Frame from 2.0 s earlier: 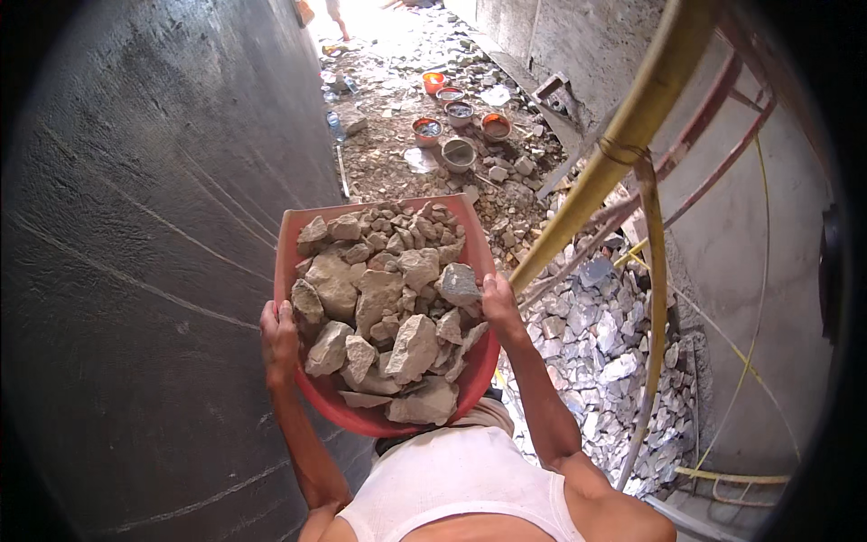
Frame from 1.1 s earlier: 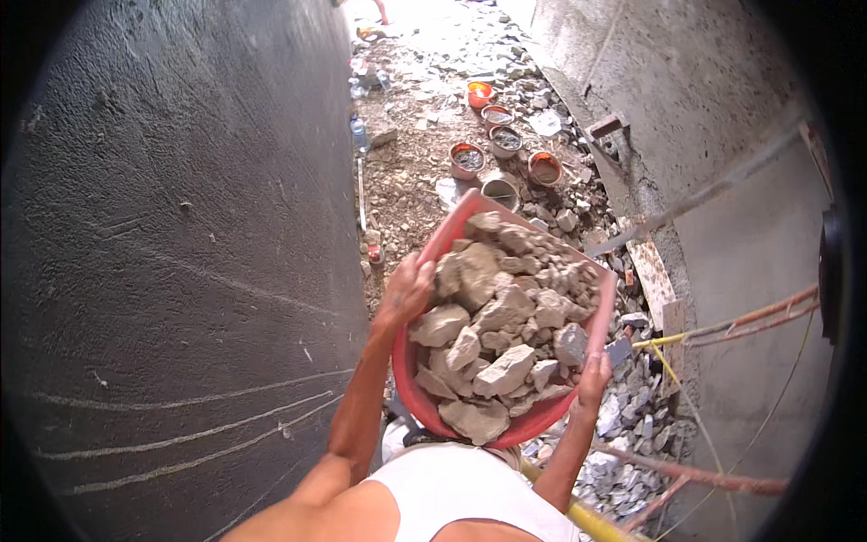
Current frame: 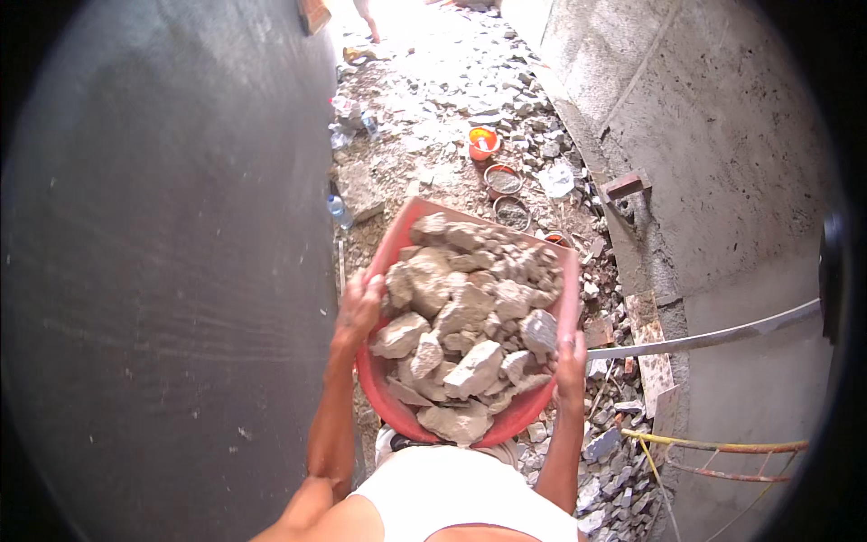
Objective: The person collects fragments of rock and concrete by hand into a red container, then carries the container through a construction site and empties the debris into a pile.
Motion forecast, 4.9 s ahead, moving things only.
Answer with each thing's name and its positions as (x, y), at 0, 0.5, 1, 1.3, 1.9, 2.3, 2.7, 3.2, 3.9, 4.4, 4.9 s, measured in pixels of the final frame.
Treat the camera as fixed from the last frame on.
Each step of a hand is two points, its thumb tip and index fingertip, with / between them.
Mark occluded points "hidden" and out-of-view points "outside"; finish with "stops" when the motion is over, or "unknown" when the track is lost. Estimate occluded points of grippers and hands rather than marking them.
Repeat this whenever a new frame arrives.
red plastic scoop container: (465, 325) (376, 152) (371, 39) (381, 14) outside outside outside outside outside outside outside
load of rock and concrete fragments: (462, 322) (375, 151) (371, 38) (380, 14) outside outside outside outside outside outside outside
left hand: (380, 274)/(381, 276) (296, 150)/(299, 157) (316, 38)/(318, 43) (336, 11)/(335, 17) outside outside outside outside outside outside outside
right hand: (567, 334)/(562, 335) (457, 142)/(457, 145) (431, 34)/(430, 35) (429, 13)/(429, 15) outside outside outside outside outside outside outside

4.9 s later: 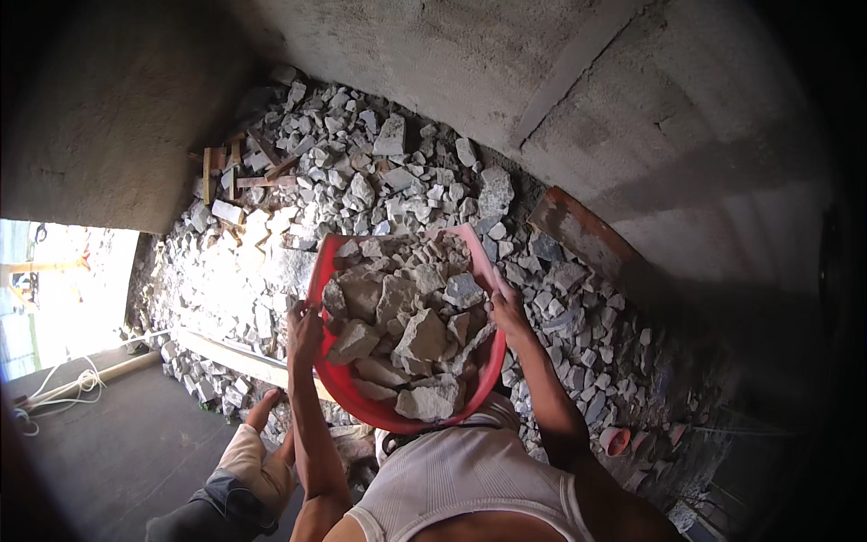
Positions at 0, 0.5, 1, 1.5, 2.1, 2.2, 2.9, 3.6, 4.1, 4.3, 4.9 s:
red plastic scoop container: (406, 329) (430, 179) (439, 165) (426, 191) (365, 239) (352, 244) (312, 290) (425, 396) (464, 431) (462, 435) (392, 329)
load of rock and concrete fragments: (405, 324) (427, 178) (440, 164) (429, 189) (369, 232) (353, 236) (308, 258) (451, 379) (519, 409) (526, 412) hidden
left hand: (314, 304)/(316, 308) (364, 163)/(361, 164) (386, 159)/(388, 165) (372, 187)/(372, 191) (318, 251)/(322, 258) (305, 257)/(310, 262) (257, 292)/(257, 296) (415, 328)/(414, 328) (464, 371)/(457, 373) (465, 376)/(457, 378) (362, 340)/(352, 317)
right hand: (494, 291)/(491, 268) (488, 151)/(486, 144) (482, 138)/(481, 132) (469, 160)/(467, 151) (401, 196)/(396, 185) (383, 196)/(378, 186) (358, 259)/(356, 244) (478, 406)/(473, 403) (507, 444)/(501, 448) (503, 453)/(497, 454) (486, 461)/(483, 458)

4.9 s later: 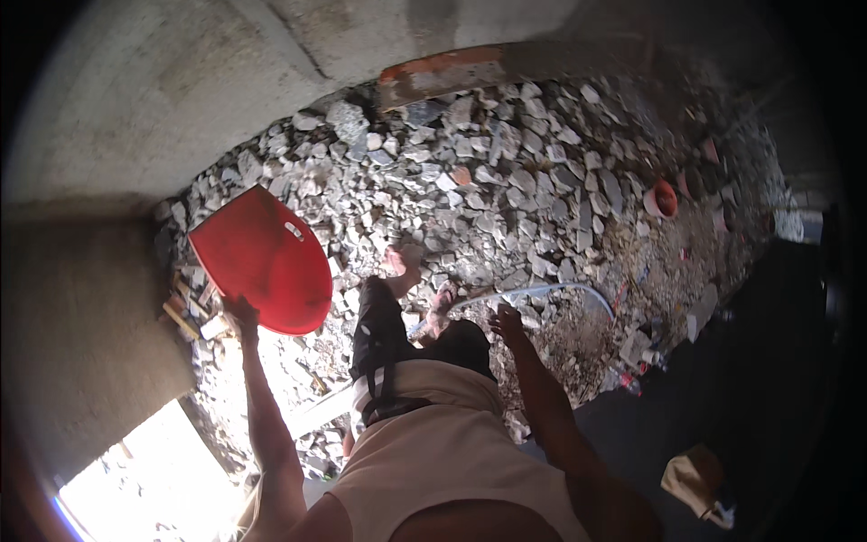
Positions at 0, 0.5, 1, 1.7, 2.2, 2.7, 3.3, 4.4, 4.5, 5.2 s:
red plastic scoop container: (264, 262) (312, 328) (318, 309) (303, 266) (280, 248) (310, 209) (204, 239) (207, 213) (202, 216) (193, 217)
left hand: (244, 288)/(229, 280) (290, 336)/(275, 333) (322, 338)/(301, 346) (304, 295)/(295, 306) (295, 268)/(288, 289) (318, 220)/(318, 239) (214, 252)/(208, 272) (204, 234)/(204, 251) (201, 234)/(201, 251) (191, 229)/(190, 247)
right hand: (504, 306)/(500, 306) (517, 281)/(514, 283) (499, 135)/(495, 136) (345, 43)/(349, 45) (278, 26)/(281, 30) (177, 26)/(176, 28) (206, 57)/(210, 60) (133, 19)/(128, 15) (132, 20)/(127, 16) (94, 62)/(91, 60)

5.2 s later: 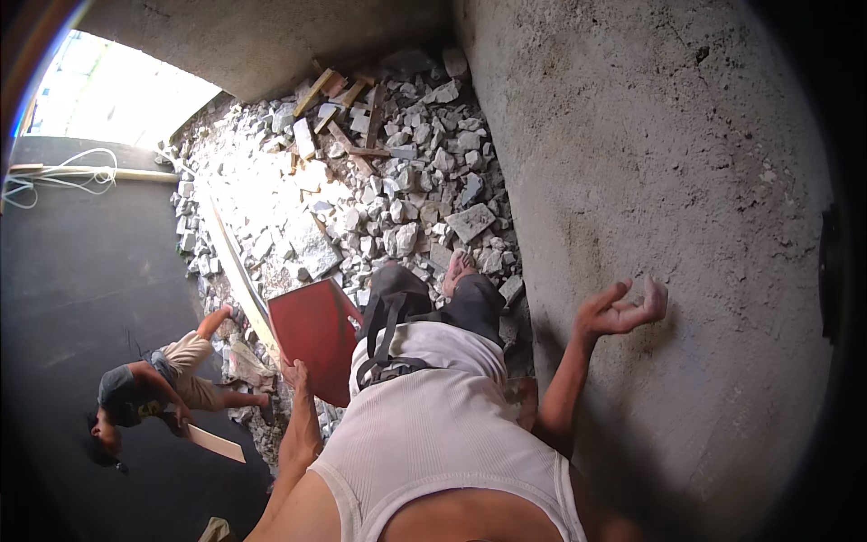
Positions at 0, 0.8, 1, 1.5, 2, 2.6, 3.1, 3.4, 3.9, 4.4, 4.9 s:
red plastic scoop container: (317, 337) (327, 286) (330, 296) (320, 276) (315, 282) (313, 292) (315, 316) (290, 303) (257, 222) (283, 217) (366, 201)
left hand: (296, 360)/(283, 345) (312, 311)/(299, 299) (317, 319)/(302, 311) (303, 304)/(289, 296) (303, 317)/(291, 307) (302, 329)/(292, 317) (302, 349)/(290, 337) (277, 321)/(268, 314) (233, 238)/(227, 229) (262, 218)/(251, 196) (344, 175)/(349, 157)
right hand: (635, 284)/(652, 279) (550, 195)/(550, 183) (538, 153)/(537, 143) (504, 167)/(503, 160) (511, 184)/(509, 178) (503, 218)/(500, 213) (479, 224)/(477, 219) (478, 229)/(479, 225) (447, 294)/(449, 290) (415, 378)/(421, 375) (351, 427)/(354, 425)

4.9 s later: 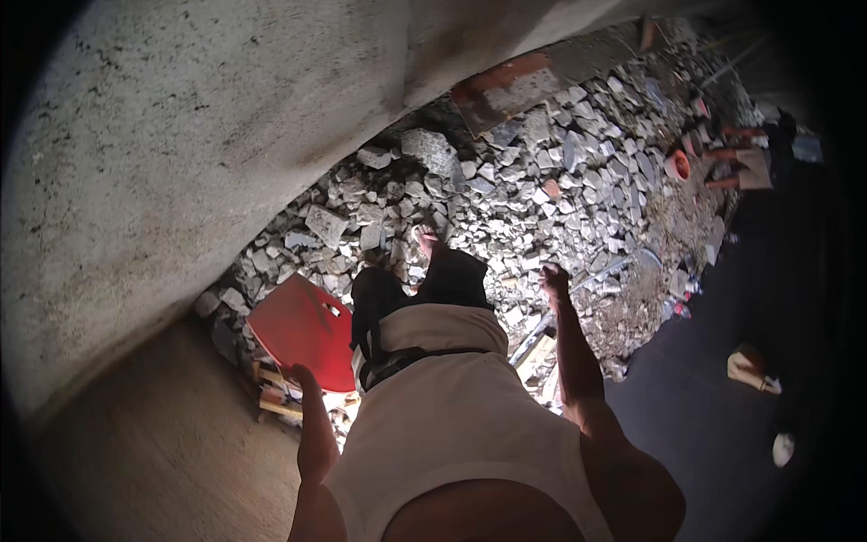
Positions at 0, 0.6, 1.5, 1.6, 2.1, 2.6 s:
red plastic scoop container: (305, 332) (330, 281) (473, 122) (485, 108) (492, 118) (470, 124)
left hand: (289, 363)/(275, 364) (296, 314)/(276, 307) (450, 130)/(442, 116) (461, 110)/(458, 95) (464, 110)/(462, 95) (446, 123)/(434, 111)
right hand: (535, 266)/(533, 262) (528, 307)/(524, 304) (570, 274)/(566, 274) (572, 268)/(569, 267) (577, 238)/(573, 237) (621, 214)/(617, 213)

